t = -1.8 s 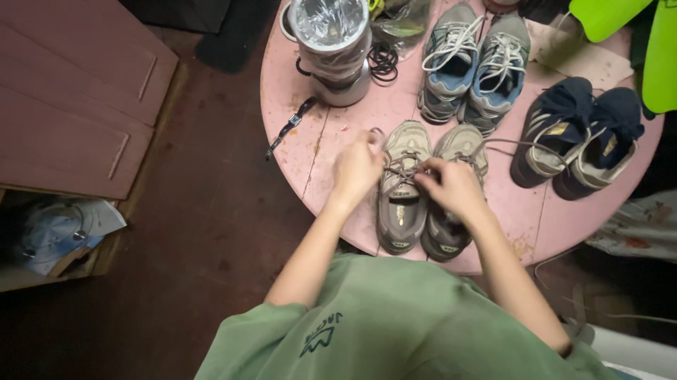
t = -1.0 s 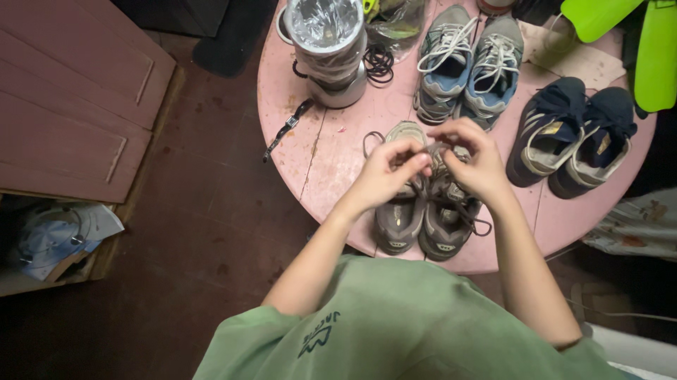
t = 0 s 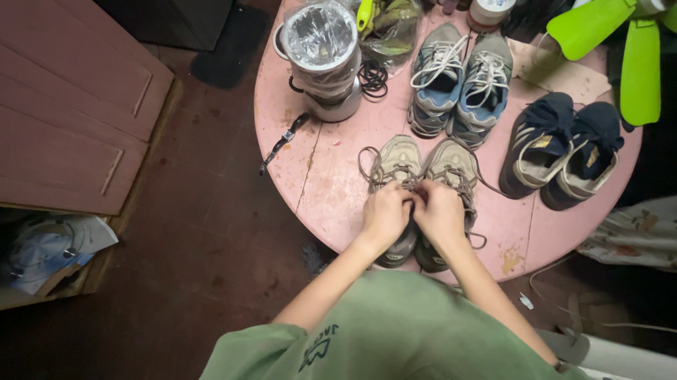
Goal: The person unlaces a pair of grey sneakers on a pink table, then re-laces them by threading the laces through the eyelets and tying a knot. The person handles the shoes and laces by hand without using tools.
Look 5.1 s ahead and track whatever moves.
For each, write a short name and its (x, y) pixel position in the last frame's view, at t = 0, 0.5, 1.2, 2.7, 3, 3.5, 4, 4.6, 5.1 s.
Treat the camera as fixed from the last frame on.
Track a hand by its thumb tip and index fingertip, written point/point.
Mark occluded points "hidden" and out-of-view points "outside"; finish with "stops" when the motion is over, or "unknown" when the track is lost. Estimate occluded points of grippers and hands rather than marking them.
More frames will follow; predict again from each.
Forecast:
grey-beige sneaker: (397, 201) (398, 201) (396, 201) (400, 197) (401, 200) (387, 122) (388, 114) (350, 111) (341, 114)
brown shoelace: (404, 182) (409, 186) (401, 183) (408, 181) (400, 175) (375, 158) (380, 146) (364, 111) (360, 119)
left hand: (408, 200)/(412, 197) (418, 204)/(417, 206) (396, 199)/(397, 192) (416, 199)/(415, 191) (389, 185)/(368, 178) (373, 188)/(350, 132) (371, 176)/(349, 117) (335, 164)/(339, 131) (325, 177)/(338, 144)
right hand: (418, 195)/(417, 189) (426, 198)/(425, 192) (408, 211)/(422, 197) (424, 200)/(432, 194) (427, 193)/(434, 190) (440, 167)/(437, 162) (415, 184)/(407, 179) (362, 216)/(369, 186) (364, 227)/(358, 196)

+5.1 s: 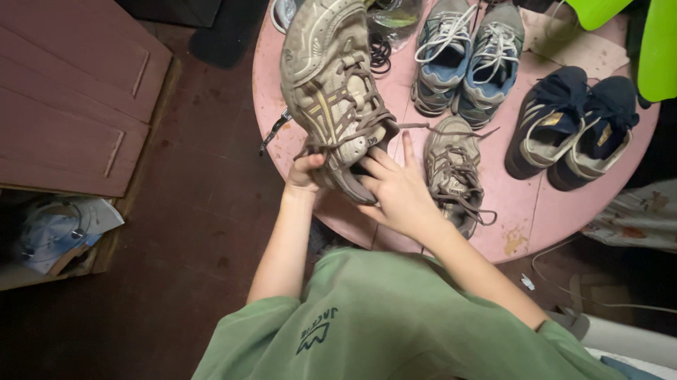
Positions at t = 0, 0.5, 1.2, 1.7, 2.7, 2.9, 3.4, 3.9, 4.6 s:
grey-beige sneaker: (336, 93) (288, 91) (368, 101) (385, 95) (384, 173) stops
brown shoelace: (358, 97) (309, 95) (353, 162) (342, 154) (386, 159) (387, 157) (392, 160) (396, 158) (398, 162)
left hand: (321, 159)/(335, 125) (287, 156)/(271, 103) (337, 175)/(325, 106) (347, 168)/(338, 102) (374, 174)/(365, 160) (367, 176)/(367, 162) (361, 177)/(366, 163) (393, 174)/(406, 151) (394, 170)/(398, 160)
right hand: (361, 210)/(355, 179) (364, 197)/(384, 161) (345, 205)/(343, 169) (396, 173)/(406, 145) (397, 182)/(411, 170) (404, 177)/(411, 174) (417, 175)/(416, 174) (419, 170)/(413, 175) (403, 183)/(407, 171)

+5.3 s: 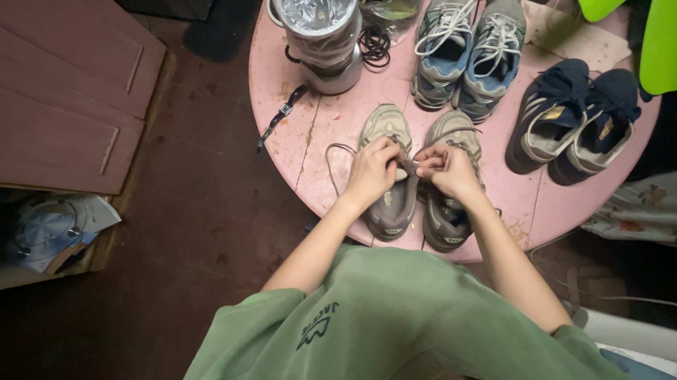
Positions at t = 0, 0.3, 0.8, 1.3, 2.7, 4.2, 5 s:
left hand: (394, 161)/(397, 157) (405, 174)/(405, 168) (403, 176)/(401, 170) (403, 181)/(399, 178) (405, 188)/(400, 183) (397, 201)/(399, 188) (396, 204)/(395, 188)
right hand: (420, 172)/(419, 161) (418, 174)/(416, 162) (417, 173)/(418, 170) (414, 184)/(417, 180) (407, 191)/(415, 167) (410, 189)/(424, 188) (412, 191)/(425, 188)

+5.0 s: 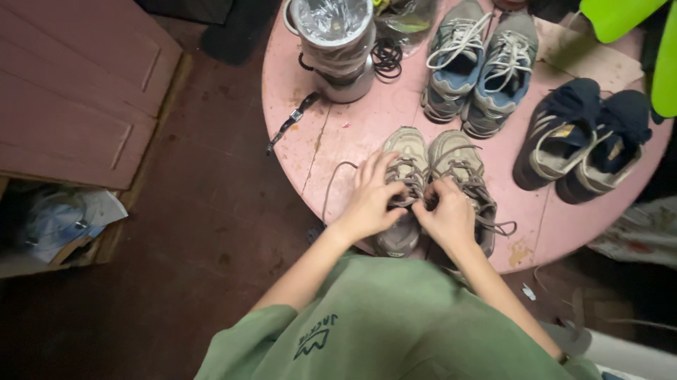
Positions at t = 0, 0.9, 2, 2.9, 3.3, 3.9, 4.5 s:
grey-beige sneaker: (401, 192) (400, 193) (402, 193) (402, 191) (399, 190) (406, 179) (406, 178)
brown shoelace: (406, 180) (395, 185) (396, 185) (402, 179) (403, 174) (408, 160) (408, 161)
left hand: (401, 215)/(401, 198) (364, 211)/(367, 205) (352, 206)/(349, 201) (376, 197)/(382, 191) (400, 202)/(406, 185) (415, 189)/(420, 176) (415, 185)/(419, 174)
right hand: (418, 202)/(431, 200) (418, 202)/(431, 197) (421, 201)/(434, 197) (418, 197)/(433, 196) (419, 191)/(425, 182) (425, 183)/(430, 167) (423, 182)/(434, 171)

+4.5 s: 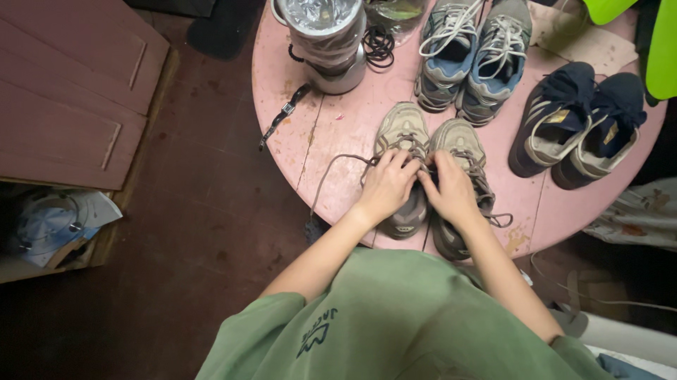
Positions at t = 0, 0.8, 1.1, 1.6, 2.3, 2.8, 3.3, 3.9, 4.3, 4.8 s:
brown shoelace: (405, 153) (409, 154) (411, 152) (410, 160) (404, 163) (405, 169) (413, 163) (414, 170) (413, 170) (418, 167)
left hand: (413, 178)/(416, 166) (414, 172)/(418, 163) (415, 176)/(421, 166) (381, 167)/(378, 163) (402, 180)/(399, 176) (393, 163)/(390, 152) (417, 182)/(402, 182) (390, 192)/(382, 167) stops
right hand: (421, 174)/(431, 162) (423, 174)/(437, 166) (425, 172)/(438, 168) (424, 179)/(431, 162) (410, 184)/(410, 172) (406, 203)/(416, 214) (421, 169)/(427, 166) (426, 157)/(427, 165) (419, 176)/(431, 176) (437, 153)/(442, 152)

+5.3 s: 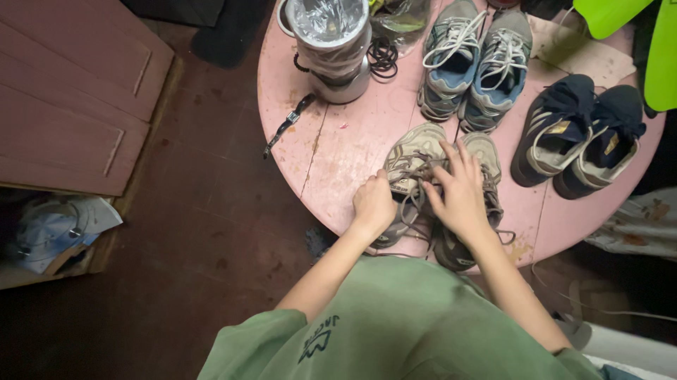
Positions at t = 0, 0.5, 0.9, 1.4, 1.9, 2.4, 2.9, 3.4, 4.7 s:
left hand: (389, 198)/(382, 179) (392, 199)/(379, 176) (390, 199)/(379, 177) (390, 199)/(379, 178) (392, 200)/(380, 179) (389, 193)/(388, 161) (384, 188)/(394, 172) (387, 192)/(395, 176) (392, 161)/(393, 161)
right hand: (426, 186)/(432, 173) (494, 152)/(496, 149) (433, 192)/(430, 181) (508, 157)/(503, 142) (438, 188)/(440, 179) (476, 163)/(478, 139) (410, 170)/(409, 164) (427, 167)/(419, 154) (403, 203)/(402, 179)

